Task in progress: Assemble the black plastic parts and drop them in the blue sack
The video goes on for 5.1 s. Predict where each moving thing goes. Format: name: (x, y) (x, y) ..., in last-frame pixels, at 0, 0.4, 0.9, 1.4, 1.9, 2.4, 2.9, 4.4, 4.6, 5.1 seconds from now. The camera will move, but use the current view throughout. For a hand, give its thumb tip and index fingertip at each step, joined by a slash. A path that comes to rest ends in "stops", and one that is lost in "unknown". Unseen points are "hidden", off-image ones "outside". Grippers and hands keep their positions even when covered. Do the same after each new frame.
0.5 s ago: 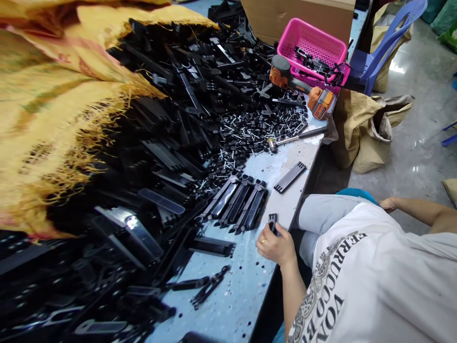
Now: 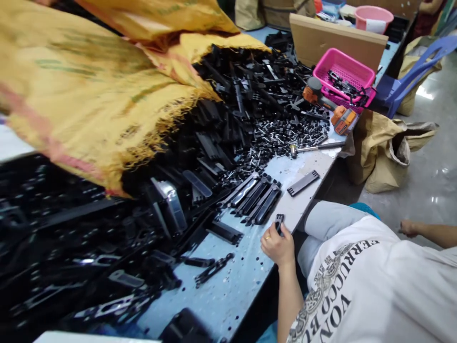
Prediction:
flat black plastic bar: (303, 183) (303, 183) (288, 188) (285, 191) (287, 200) (278, 179) (273, 209) (274, 194) (268, 208) (282, 197)
short black plastic hinge piece: (279, 224) (276, 219) (278, 213) (278, 202) (267, 207) (273, 183) (269, 217) hidden hidden hidden
forked black plastic arm: hidden hidden hidden hidden hidden hidden hidden (276, 160) (282, 194) (303, 187)
left hand: (283, 226)/(275, 222) (279, 222)/(271, 219) (281, 214)/(274, 207) (283, 206)/(273, 197) (273, 217)/(264, 206) (273, 187)/(265, 178) unknown

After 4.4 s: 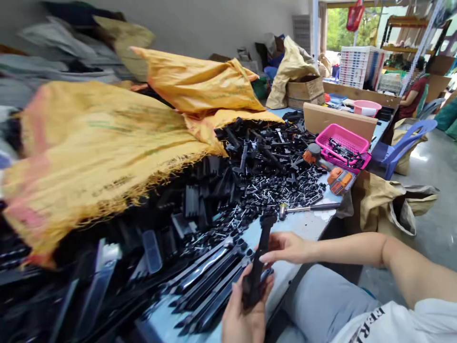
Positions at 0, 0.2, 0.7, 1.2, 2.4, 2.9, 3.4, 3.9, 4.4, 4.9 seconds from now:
flat black plastic bar: (253, 282) (239, 305) (266, 281) (270, 289) (280, 276) (280, 276) (280, 276) (278, 278) (280, 276) (280, 281)
forked black plastic arm: (266, 232) (261, 285) (294, 269) (292, 282) (300, 263) (306, 254) (306, 254) (306, 254) (306, 254) (304, 258)
left hand: (238, 281)/(248, 270) (232, 297)/(231, 293) (263, 292)/(263, 279) (274, 290)/(271, 275) (272, 225)/(277, 217) (273, 230)/(276, 224) (227, 311)/(227, 308) (247, 299)/(237, 296) (278, 291)/(272, 278) (299, 275)/(287, 265)
right hand: (261, 256)/(257, 252) (265, 296)/(265, 290) (303, 267)/(303, 254) (299, 281)/(301, 267) (305, 261)/(306, 249) (295, 194)/(290, 192) (288, 209)/(287, 208) (283, 262)/(287, 256) (283, 269)/(290, 252) (299, 269)/(290, 259)

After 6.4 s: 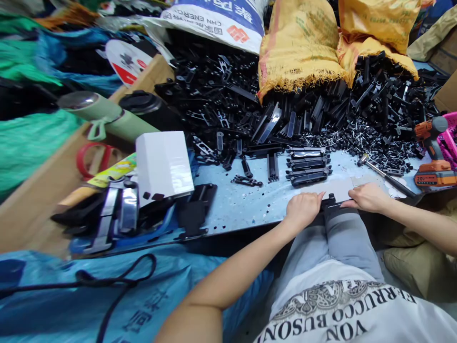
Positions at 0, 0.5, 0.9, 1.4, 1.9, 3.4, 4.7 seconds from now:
flat black plastic bar: (323, 202) (322, 205) (334, 249) (320, 204) (310, 181) (306, 183) (306, 183)
forked black plastic arm: (341, 205) (335, 204) (356, 245) (332, 205) hidden hidden hidden
left hand: (323, 197)/(313, 204) (322, 192)/(314, 200) (318, 247)/(322, 240) (325, 218)/(323, 199) (314, 189)/(309, 172) (298, 188)/(298, 185) (322, 193)/(326, 176)
right hand: (343, 210)/(355, 201) (331, 211)/(331, 195) (360, 235)/(356, 235) (302, 169)/(302, 161) (289, 166)/(290, 147) (326, 183)/(325, 168) (330, 199)/(332, 177)

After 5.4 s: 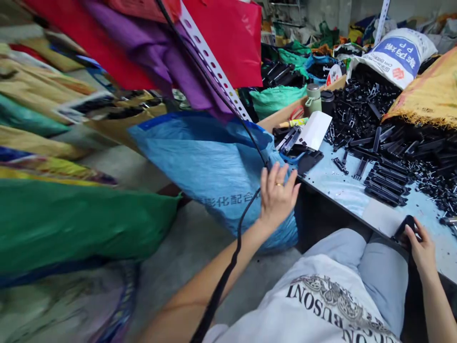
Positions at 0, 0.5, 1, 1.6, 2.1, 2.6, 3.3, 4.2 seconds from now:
flat black plastic bar: (405, 229) (400, 226) (402, 225) (389, 212) (395, 220) (373, 202) (367, 211) (368, 209)
forked black plastic arm: hidden hidden hidden hidden hidden outside (401, 229) (407, 224)
black cord: (263, 164) (212, 153) (249, 152) (283, 151) stops
left hand: (297, 185)/(298, 172) (223, 166)/(229, 155) unknown
right hand: (406, 228)/(413, 219) (402, 227)/(408, 215) (406, 223)/(412, 214) (389, 210)/(389, 204) outside outside (396, 231)/(399, 230) (401, 227)/(404, 227)

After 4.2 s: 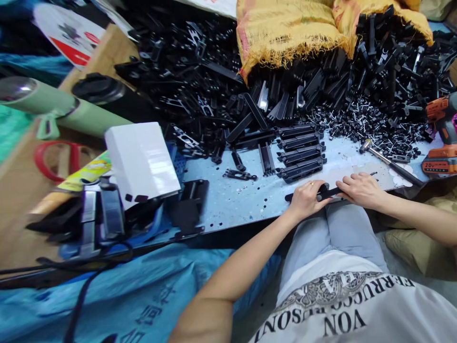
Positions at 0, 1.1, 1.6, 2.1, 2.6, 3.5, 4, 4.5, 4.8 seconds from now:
flat black plastic bar: (308, 193) (328, 185) (330, 184) (332, 185) (335, 185) (297, 184) (294, 196) stops
forked black plastic arm: (341, 190) (363, 188) (363, 188) (352, 187) (352, 190) hidden hidden hidden hidden
orange cordless drill: (445, 134) (445, 134) (445, 134) (445, 134) (445, 134) (445, 134) (426, 121) (400, 103) (289, 99)
left hand: (332, 200)/(326, 186) (302, 182)/(304, 182) (311, 190)/(315, 183) (332, 191)/(331, 182) (340, 189)/(329, 187) (318, 186)/(309, 170) (316, 135)/(303, 127) (327, 146)/(311, 133) (326, 148)/(311, 135)
right hand: (338, 194)/(341, 188) (361, 132)/(358, 127) (353, 157)/(350, 155) (348, 183)/(345, 185) (353, 192)/(364, 185) (395, 148)/(410, 134) unknown

